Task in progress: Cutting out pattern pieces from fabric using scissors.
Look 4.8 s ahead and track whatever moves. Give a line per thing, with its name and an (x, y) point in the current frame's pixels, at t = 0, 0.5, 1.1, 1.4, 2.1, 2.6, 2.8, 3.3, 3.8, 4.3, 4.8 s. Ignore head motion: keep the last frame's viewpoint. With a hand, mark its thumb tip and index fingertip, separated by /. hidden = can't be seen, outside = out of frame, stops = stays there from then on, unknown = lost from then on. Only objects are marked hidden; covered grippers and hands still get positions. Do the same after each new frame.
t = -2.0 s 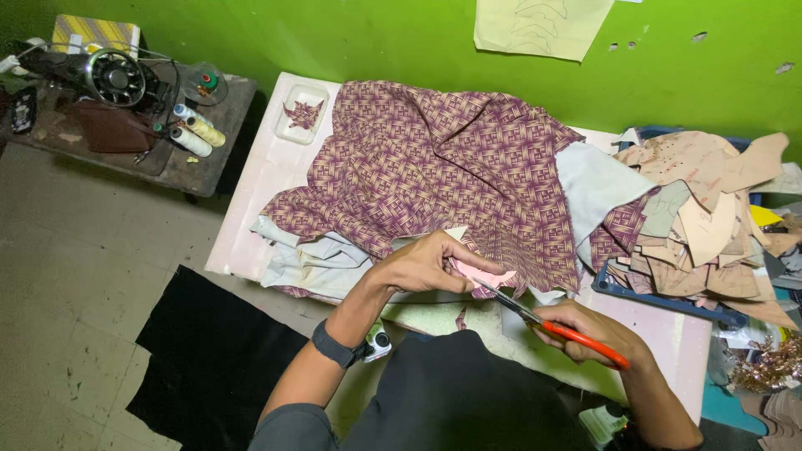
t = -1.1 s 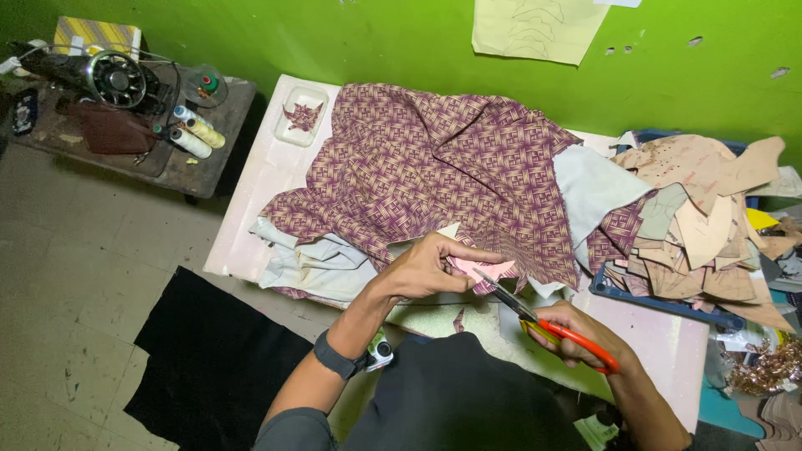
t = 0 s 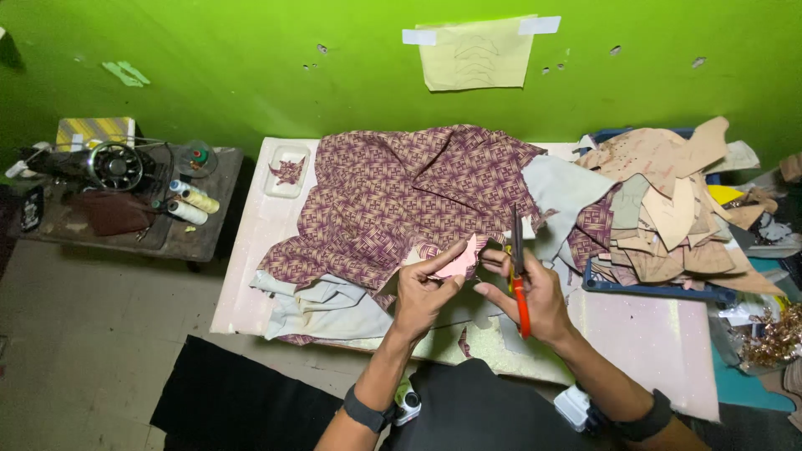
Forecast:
scissors with orange and yellow handles: (518, 276) (516, 280) (530, 297) (540, 290) (558, 335) (530, 324) (526, 320) (529, 328) (527, 328) (538, 336) (532, 330)
small pink template with patterned fabric piece: (459, 262) (468, 270) (480, 276) (481, 275) (463, 267) (457, 282) (453, 284) (454, 290) (457, 293) (450, 285) (450, 290)
left hand: (461, 281)/(463, 246) (472, 279)/(472, 254) (481, 286)/(481, 259) (483, 285)/(482, 259) (457, 267)/(466, 245) (451, 290)/(468, 270) (447, 292)/(465, 273) (444, 291)/(461, 276) (442, 293)/(465, 279) (435, 283)/(454, 271) (436, 289)/(459, 276)
right hand: (482, 287)/(507, 278) (483, 287)/(503, 281) (498, 296)/(517, 296) (505, 297)/(523, 296) (547, 354)/(564, 338) (520, 348)/(541, 325) (516, 347)/(541, 323) (520, 351)/(542, 334) (535, 334)/(537, 349) (541, 360)/(553, 344) (532, 362)/(536, 329)

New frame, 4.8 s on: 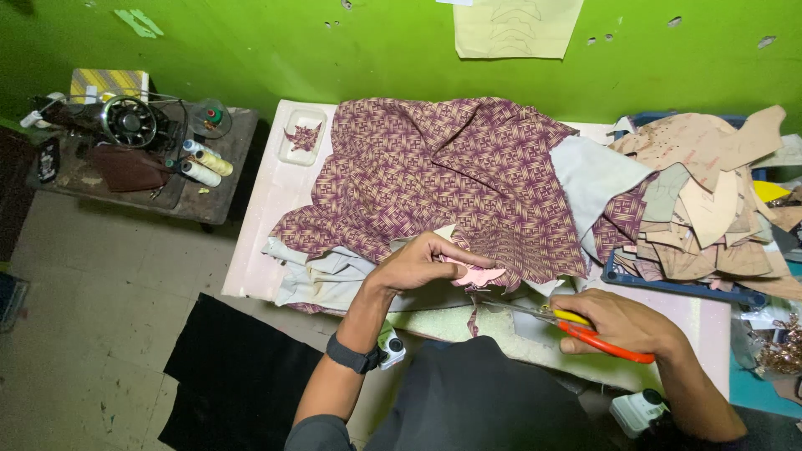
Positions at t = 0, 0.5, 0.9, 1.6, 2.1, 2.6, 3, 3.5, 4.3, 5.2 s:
scissors with orange and yellow handles: (559, 322) (561, 314) (549, 314) (547, 317) (542, 318) (550, 322) (548, 321) (547, 321) (541, 317) (562, 267)
small pink template with patterned fabric piece: (476, 276) (472, 267) (475, 275) (479, 275) (479, 273) (480, 270) (485, 278) (484, 272) (489, 272) (510, 273)
left hand: (461, 274)/(487, 261) (459, 266)/(482, 254) (460, 275)/(484, 259) (465, 276)/(488, 262) (453, 275)/(488, 260) (459, 274)/(488, 256) (461, 282)/(494, 265) (464, 278)/(491, 260) (469, 281)/(496, 260) (497, 285)/(508, 259)
right hand: (557, 355)/(563, 321) (553, 347)/(573, 312) (541, 345)/(566, 319) (553, 333)/(557, 335) (557, 322)/(557, 344) (577, 341)/(562, 343) (582, 331)/(558, 351) (577, 325)/(560, 349) (594, 315)/(555, 348) (520, 278)/(539, 275)

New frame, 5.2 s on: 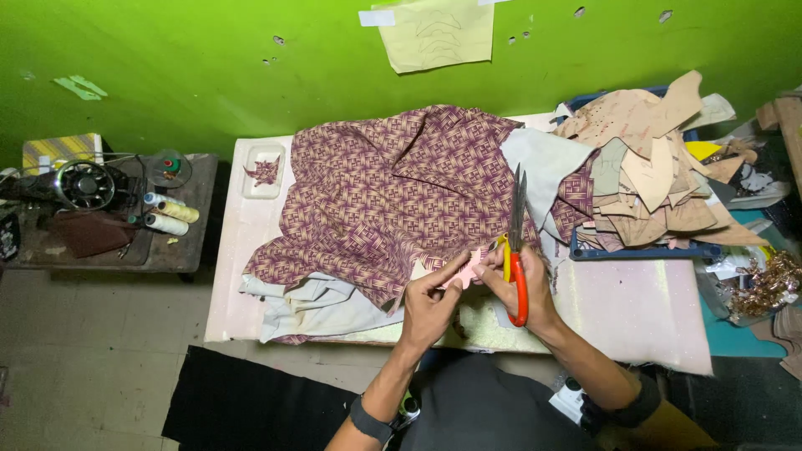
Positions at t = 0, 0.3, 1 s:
scissors with orange and yellow handles: (515, 254) (517, 258) (504, 310)
small pink template with patterned fabric piece: (469, 268) (466, 269) (453, 257)
left hand: (458, 282)/(465, 255) (463, 275)/(468, 254) (456, 264)/(453, 240)
right hand: (479, 272)/(496, 265) (482, 273)/(499, 268) (494, 322)/(501, 328)

